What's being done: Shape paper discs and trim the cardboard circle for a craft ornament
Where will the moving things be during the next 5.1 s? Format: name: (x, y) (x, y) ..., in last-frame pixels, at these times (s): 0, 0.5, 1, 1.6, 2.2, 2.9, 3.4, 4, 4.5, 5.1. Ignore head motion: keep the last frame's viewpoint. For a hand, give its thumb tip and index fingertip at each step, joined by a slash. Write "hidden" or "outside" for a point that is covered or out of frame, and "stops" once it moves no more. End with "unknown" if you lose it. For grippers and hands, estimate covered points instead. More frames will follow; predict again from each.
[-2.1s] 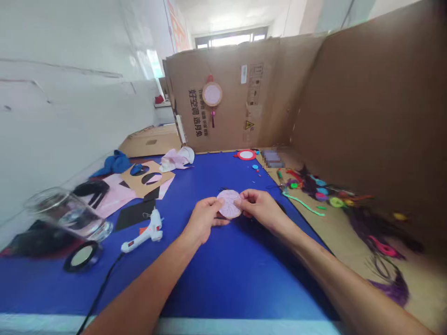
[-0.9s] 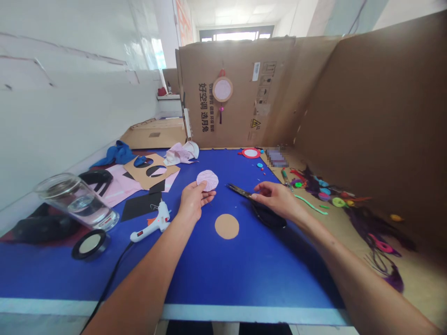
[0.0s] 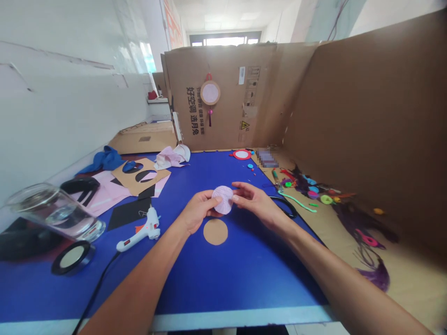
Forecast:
pink paper disc: (223, 199) (243, 196) (239, 200) (237, 202) (227, 207) (219, 202) (207, 195) (208, 196) stops
brown cardboard circle: (215, 232) (215, 232) (215, 232) (215, 232) (215, 232) (215, 232) (216, 231) (219, 233) (220, 235) (232, 221)
left hand: (226, 199)/(228, 199) (199, 193)/(203, 192) (195, 203)/(200, 208) (210, 197)/(212, 190) (230, 202)/(224, 202) (222, 197)/(218, 193) (210, 189)/(206, 185) (211, 190)/(207, 187) (213, 191)/(209, 189) (213, 192)/(211, 189)
right hand: (232, 197)/(231, 185) (241, 190)/(243, 190) (238, 194)/(241, 194) (236, 196)/(238, 195) (238, 193)/(233, 194) (232, 202)/(233, 202) (211, 242)/(220, 222) (211, 248)/(220, 221) (214, 247)/(224, 224) (228, 215)/(230, 216)

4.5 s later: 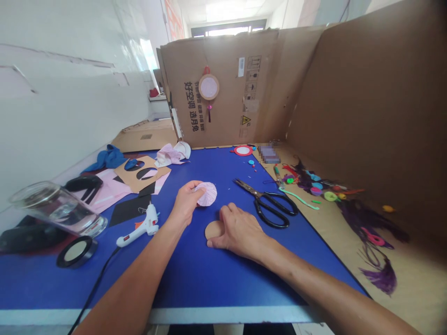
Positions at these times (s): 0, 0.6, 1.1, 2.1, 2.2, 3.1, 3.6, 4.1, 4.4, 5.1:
pink paper disc: (206, 194) (208, 194) (215, 200) hidden hidden hidden hidden hidden hidden hidden
brown cardboard circle: (216, 232) (227, 219) (225, 199) (221, 199) (221, 199) (223, 199) (225, 198) (224, 201) (222, 201) (222, 206)
left hand: (209, 188)/(206, 186) (210, 189)/(208, 186) (222, 192)/(222, 189) (225, 198)/(223, 189) (226, 198)/(224, 189) (224, 194)/(221, 195) (226, 197)/(225, 199) (229, 203)/(228, 203) (223, 201)/(222, 202) (210, 193)/(212, 193)
right hand: (210, 244)/(221, 221) (224, 212)/(227, 213) (227, 193)/(237, 198) (224, 198)/(229, 197) (224, 198)/(229, 197) (226, 194)/(233, 198) (228, 192)/(234, 196) (227, 193)/(234, 198) (225, 198)/(233, 201) (223, 202)/(232, 205)

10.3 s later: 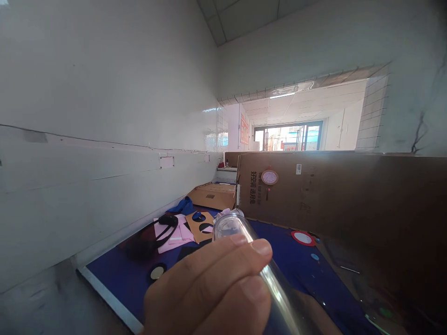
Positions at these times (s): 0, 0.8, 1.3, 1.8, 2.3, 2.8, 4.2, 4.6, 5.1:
brown cardboard circle: hidden (284, 319) (285, 320) (282, 314) (286, 298) (289, 290) (288, 288) (287, 289) (286, 292)
clear glass water jar: hidden (177, 225) (172, 234) (179, 231) stops

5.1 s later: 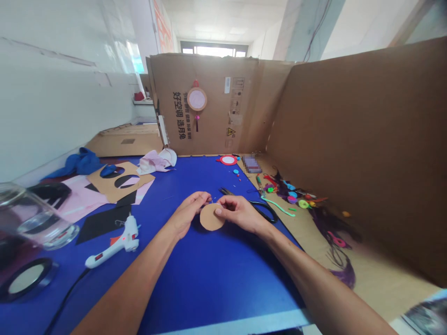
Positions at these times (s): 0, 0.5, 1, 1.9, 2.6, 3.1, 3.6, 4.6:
left hand: (209, 194)/(211, 198) (208, 194)/(210, 206) (217, 206)/(209, 207) (218, 208)/(213, 209) (218, 207)/(214, 210) (213, 206)/(210, 209) stops
right hand: (215, 211)/(218, 213) (215, 209)/(219, 212) (215, 207)/(220, 209) (217, 204)/(222, 208) (218, 205)/(221, 209) (244, 175)/(242, 176) (241, 176)/(241, 176) (262, 171)/(260, 168)

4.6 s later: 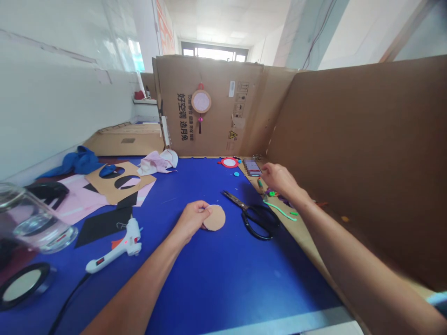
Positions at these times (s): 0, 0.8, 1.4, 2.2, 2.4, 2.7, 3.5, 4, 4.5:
brown cardboard circle: (214, 218) (221, 219) (221, 216) (222, 214) (221, 215) (220, 215) (219, 205) stops
right hand: (265, 174)/(263, 171) (221, 208)/(225, 212) (222, 206)/(225, 209) (222, 203)/(226, 207) (224, 200)/(226, 206) (220, 207)/(223, 210) (222, 203)/(227, 206) stops

